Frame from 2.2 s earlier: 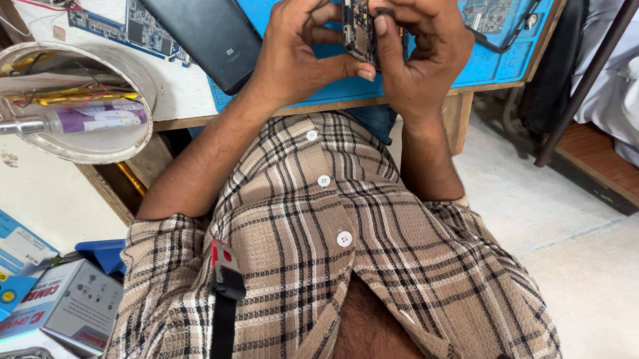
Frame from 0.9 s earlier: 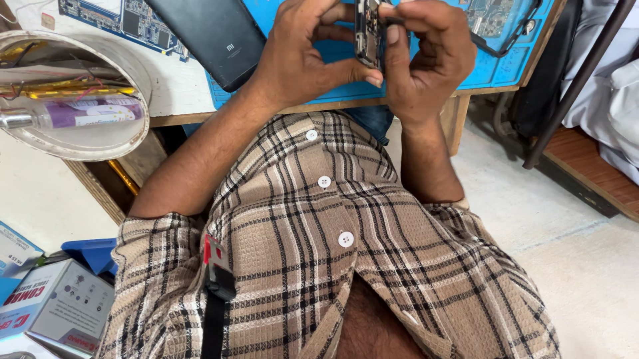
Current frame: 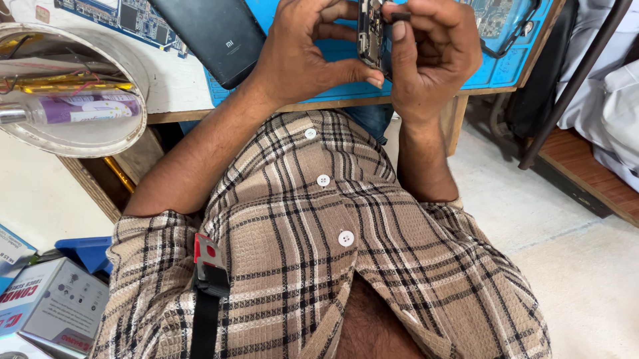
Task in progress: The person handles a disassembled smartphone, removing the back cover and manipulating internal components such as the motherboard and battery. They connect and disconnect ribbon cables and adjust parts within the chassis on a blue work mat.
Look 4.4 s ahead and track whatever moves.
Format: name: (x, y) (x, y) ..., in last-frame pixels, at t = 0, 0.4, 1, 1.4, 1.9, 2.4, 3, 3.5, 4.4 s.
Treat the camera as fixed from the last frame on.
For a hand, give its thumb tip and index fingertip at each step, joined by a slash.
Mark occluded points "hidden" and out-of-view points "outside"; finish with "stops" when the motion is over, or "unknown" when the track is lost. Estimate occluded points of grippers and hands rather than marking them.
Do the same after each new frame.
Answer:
disassembled smartphone chassis: (372, 35) (368, 34) (371, 15) (361, 13) (355, 10) (369, 26) (371, 98) (387, 115) (381, 95)
black phone back cover: (210, 33) (210, 33) (210, 33) (210, 33) (210, 33) (210, 33) (210, 33) (203, 18) outside
large blue circuit board: (125, 17) (125, 17) (125, 17) (125, 17) (125, 17) (125, 17) (125, 17) (125, 17) outside
left hand: (378, 82)/(366, 3) (377, 81)/(368, 9) (369, 55)/outside (337, 43)/outside (341, 38)/outside (355, 49)/outside (360, 96)/(409, 30) (386, 100)/(398, 89) (365, 100)/(410, 28)
right hand: (403, 19)/(419, 2) (394, 28)/(401, 10) (380, 21)/outside (370, 29)/outside (368, 27)/outside (382, 37)/(394, 28) outside (204, 56)/outside outside

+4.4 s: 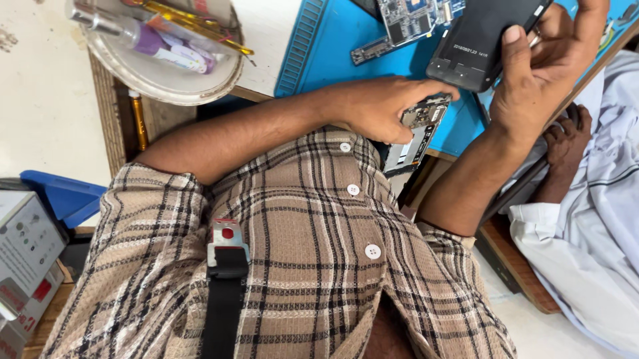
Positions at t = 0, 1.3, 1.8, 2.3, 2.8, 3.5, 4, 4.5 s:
disassembled smartphone chassis: (414, 135) (416, 134) (414, 136) (415, 135) (417, 132) (418, 102) (408, 101) (430, 96)
black phone back cover: (481, 40) hidden (553, 65) stops
large blue circuit board: (411, 20) hidden (480, 49) stops
left hand: (401, 134)/(454, 93) (401, 134)/(451, 89) (399, 134)/(454, 93) (398, 132)/(449, 91) (400, 130)/(455, 89) (414, 64)/(428, 67) (420, 66)/(442, 67) (440, 61)/(462, 29)
right hand: (504, 39)/(565, 1) (463, 25)/(469, 29) outside/(473, 11) unknown

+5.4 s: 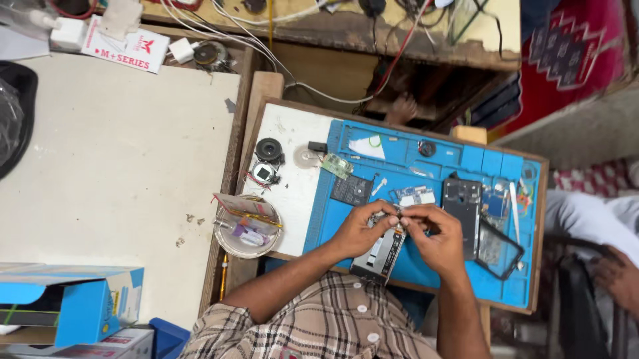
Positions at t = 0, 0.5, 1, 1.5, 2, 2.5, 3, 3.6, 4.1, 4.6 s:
disassembled smartphone chassis: (380, 249) (375, 242) (362, 251) (371, 243) (373, 232) (377, 213) (377, 203) (379, 202) (380, 242) (379, 241)
round black speaker: (269, 151) (269, 151) (269, 151) (269, 151) (269, 151) (269, 151) (269, 151) (269, 151) (269, 151) (271, 133)
left hand: (395, 219)/(396, 216) (388, 210)/(387, 209) (374, 226)/(373, 223) (384, 214)/(383, 212) (381, 210)/(380, 209) (373, 200)/(374, 203) (371, 193)/(372, 197) (378, 196)/(377, 195) (393, 209)/(397, 203) (391, 203)/(395, 197)
right hand: (404, 217)/(405, 208) (543, 225)/(570, 218) (559, 217)/(589, 210) (573, 209)/(606, 200) (529, 215)/(548, 198) (425, 209)/(431, 195) (390, 219)/(402, 186) (396, 217)/(418, 162) (271, 160)/(235, 147) (280, 148)/(254, 137)

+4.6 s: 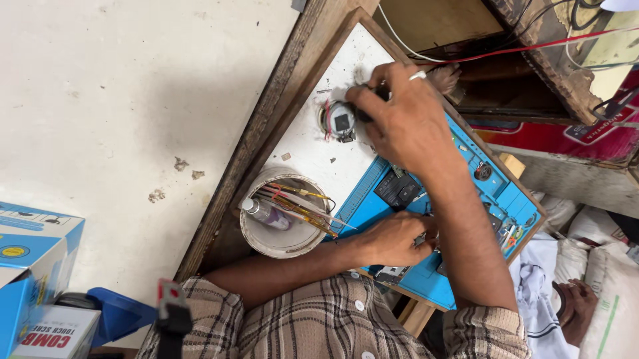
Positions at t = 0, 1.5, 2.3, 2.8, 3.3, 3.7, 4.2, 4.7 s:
disassembled smartphone chassis: (395, 269) (396, 258) (355, 196) (370, 211) (399, 214) (399, 202) (390, 184) (392, 177)
black phone back cover: (480, 262) (480, 262) (480, 262) (480, 262) (480, 262) (482, 197) (494, 200) (495, 189)
round black speaker: (371, 100) (348, 82) (341, 22) (371, 7) stops
left hand: (431, 244)/(433, 236) (428, 235)/(429, 226) (394, 183)/(388, 176) (407, 198)/(399, 192) (424, 199)/(417, 193) (411, 186)/(405, 184) (399, 160)/(392, 158) (401, 152)/(395, 149)
right hand: (369, 127)/(352, 94) (352, 111)/(325, 71) (331, 74)/outside (411, 150)/(433, 117) (431, 217)/(450, 202) (453, 205)/(468, 197) (428, 214)/(484, 201) (423, 203)/(467, 190)

